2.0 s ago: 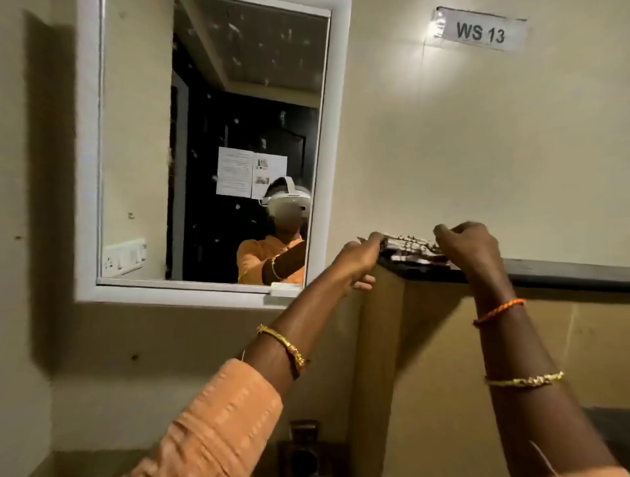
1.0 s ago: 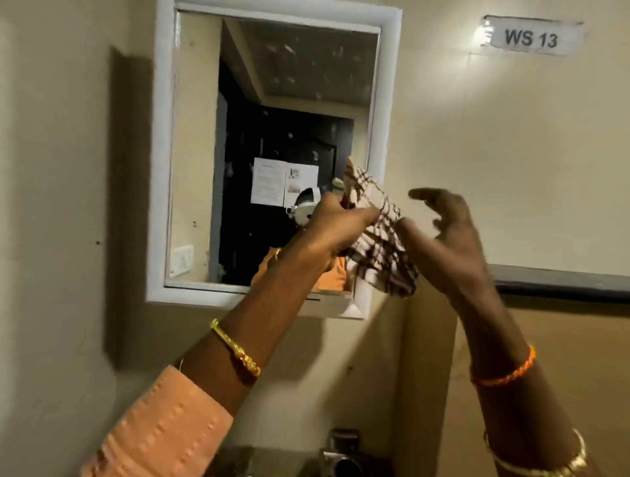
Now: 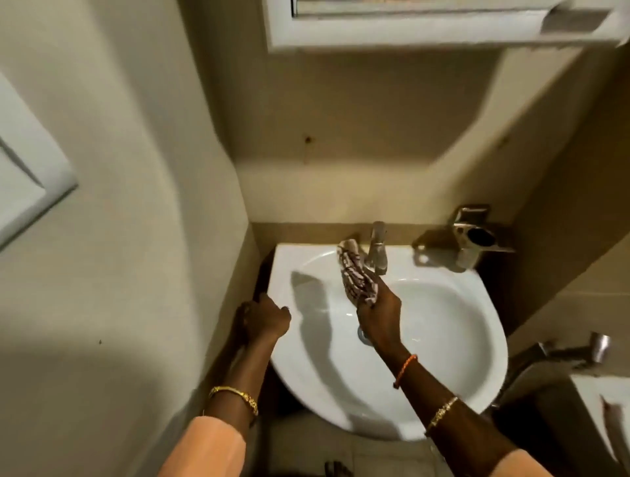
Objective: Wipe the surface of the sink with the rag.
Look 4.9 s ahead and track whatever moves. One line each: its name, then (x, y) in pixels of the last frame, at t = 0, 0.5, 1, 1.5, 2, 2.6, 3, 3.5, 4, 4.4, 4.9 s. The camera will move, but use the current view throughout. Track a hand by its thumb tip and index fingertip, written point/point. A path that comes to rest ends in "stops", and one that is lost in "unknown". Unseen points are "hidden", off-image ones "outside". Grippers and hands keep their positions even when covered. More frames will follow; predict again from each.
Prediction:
white and brown checkered rag: (356, 274) (348, 269) (346, 258) (315, 257) (305, 256) (275, 281) (283, 260) (276, 260) (283, 279) (349, 270) (280, 273)
left hand: (287, 308)/(264, 300) (280, 312)/(266, 305) (281, 314)/(268, 305) (280, 310)/(266, 304) (282, 309)/(267, 308) (263, 311)/(263, 314) (279, 304)/(265, 316) (274, 340)/(264, 339) (277, 340)/(264, 333) (276, 342)/(263, 332) (275, 344)/(263, 341)
right hand: (367, 302)/(360, 271) (354, 295)/(341, 274) (352, 276)/(338, 259) (320, 265)/(308, 247) (303, 266)/(297, 249) (262, 312)/(261, 297) (283, 269)/(272, 257) (271, 272)/(260, 265) (289, 292)/(275, 272) (349, 287)/(342, 262) (285, 286)/(270, 270)

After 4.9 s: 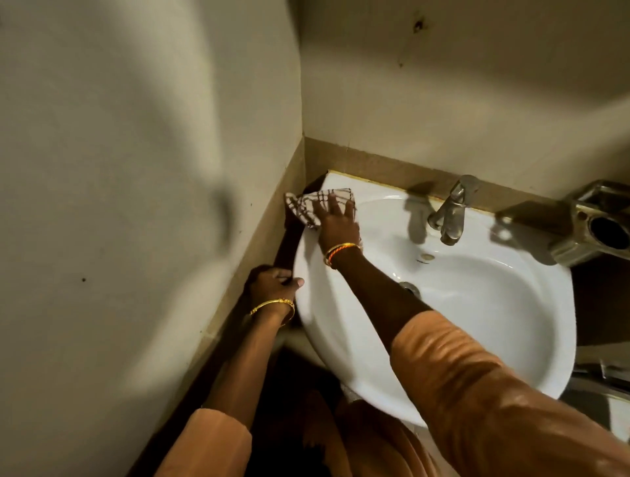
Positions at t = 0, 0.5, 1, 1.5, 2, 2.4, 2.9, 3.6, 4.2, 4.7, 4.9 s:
white and brown checkered rag: (325, 208) (296, 303) (302, 329) (328, 352) (410, 417) (425, 420) (423, 418) (517, 405) (548, 374) (551, 293) (561, 307)
left hand: (304, 285)/(292, 277) (288, 316)/(298, 302) (265, 293)/(284, 298) (298, 313)/(299, 302) (350, 367)/(346, 363) (342, 362)/(339, 362) (361, 379)/(362, 377) (444, 404)/(443, 404) (484, 400)/(471, 414) (485, 391)/(471, 412) (482, 389)/(472, 408)
right hand: (327, 225)/(315, 201) (308, 325)/(288, 296) (322, 354)/(302, 327) (303, 360)/(314, 342) (370, 401)/(382, 380) (402, 401)/(403, 397) (377, 413)/(400, 401) (492, 401)/(500, 389) (530, 377)/(533, 361) (542, 307)/(548, 288) (539, 327)/(564, 304)

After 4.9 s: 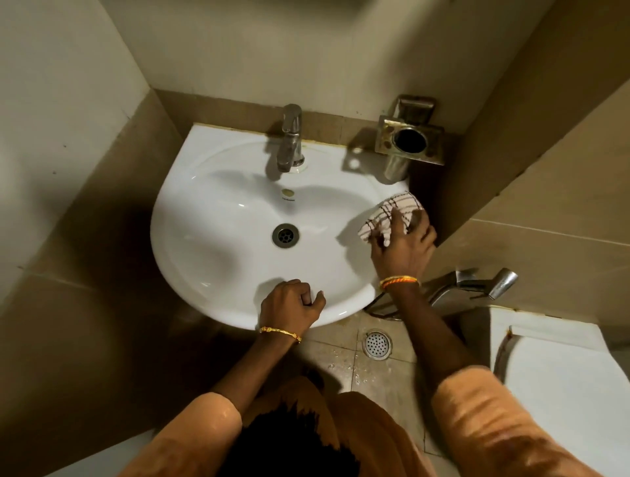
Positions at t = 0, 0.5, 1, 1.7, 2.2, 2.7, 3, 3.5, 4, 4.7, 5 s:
white and brown checkered rag: (392, 216) (387, 191) (395, 194) (331, 160) (333, 160) (333, 159) (305, 188) (261, 152) (201, 166) (190, 166) (210, 178)
left hand: (321, 294)/(304, 309) (322, 292)/(304, 307) (322, 291)/(306, 306) (322, 291)/(304, 304) (300, 278)/(290, 293) (172, 196)/(162, 190) (172, 198)/(166, 192) (173, 195)/(168, 188) (171, 192)/(167, 185) (168, 185)/(165, 187) (170, 196)/(167, 187)
right hand: (375, 237)/(397, 214) (388, 199)/(407, 180) (376, 200)/(380, 186) (318, 178)/(318, 160) (294, 183)/(315, 138) (309, 169)/(314, 146) (294, 205)/(296, 179) (253, 162)/(261, 138) (200, 185)/(185, 155) (180, 184)/(176, 158) (222, 199)/(212, 173)

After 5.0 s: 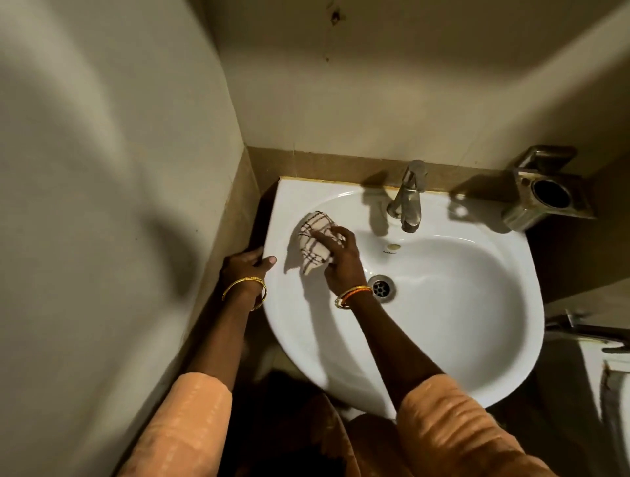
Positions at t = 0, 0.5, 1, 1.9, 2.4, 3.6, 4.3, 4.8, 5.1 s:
white and brown checkered rag: (317, 239) (289, 285) (308, 304) (361, 347) (407, 353) (488, 326) (503, 322) (497, 297) (489, 282)
left hand: (275, 263)/(264, 250) (269, 272)/(260, 257) (273, 287)/(260, 266) (299, 307)/(265, 303) (298, 326)/(262, 319) (310, 348)/(276, 335) (345, 346)/(338, 331) (348, 345)/(342, 338) (347, 345)/(341, 338)
right hand: (334, 263)/(316, 232) (276, 290)/(287, 294) (276, 290)/(290, 274) (329, 350)/(331, 325) (362, 368)/(373, 337) (458, 348)/(458, 312) (485, 350)/(469, 317) (480, 313)/(477, 288) (473, 302)/(480, 273)

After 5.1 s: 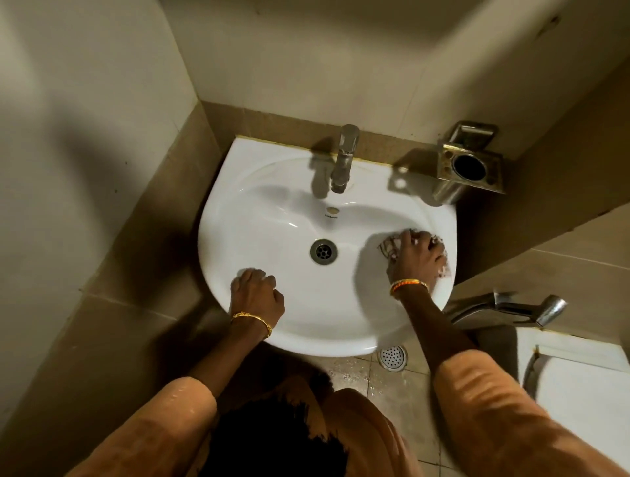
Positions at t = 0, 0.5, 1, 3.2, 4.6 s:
white and brown checkered rag: (413, 251) (406, 224) (380, 223) (331, 220) (347, 281)
left hand: (274, 292)/(271, 288) (232, 248)/(222, 215) (227, 240)/(212, 202) (215, 231)/(203, 206) (207, 228)/(204, 212)
right hand: (397, 268)/(408, 242) (397, 227)/(422, 228) (371, 222)/(391, 219) (326, 212)/(346, 212) (332, 293)/(323, 281)

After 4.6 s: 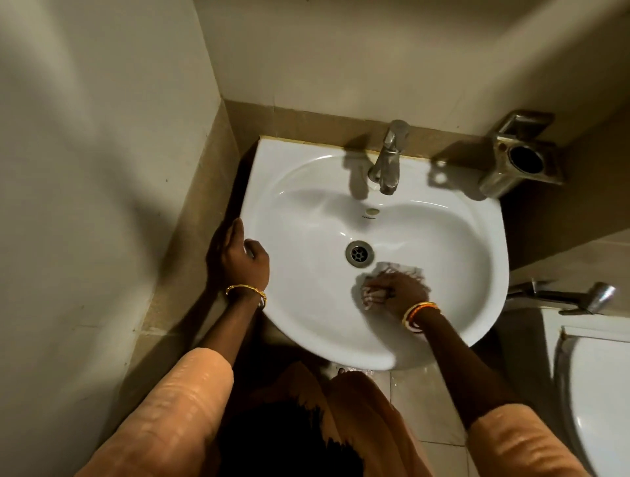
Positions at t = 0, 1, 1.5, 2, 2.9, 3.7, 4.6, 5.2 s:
white and brown checkered rag: (393, 283) (421, 248) (369, 269) (371, 265) (445, 253) (285, 279) (303, 289) (378, 216)
left hand: (249, 242)/(240, 223) (253, 240)/(238, 222) (253, 240)/(237, 222) (253, 241)/(238, 224) (254, 242)/(238, 223) (235, 232)/(241, 224) (235, 226)/(239, 224) (297, 200)/(284, 188)
right hand: (379, 298)/(366, 285) (408, 268)/(399, 246) (352, 280)/(348, 262) (355, 283)/(352, 260) (424, 267)/(417, 244) (273, 257)/(283, 267) (305, 279)/(282, 268) (405, 176)/(393, 186)

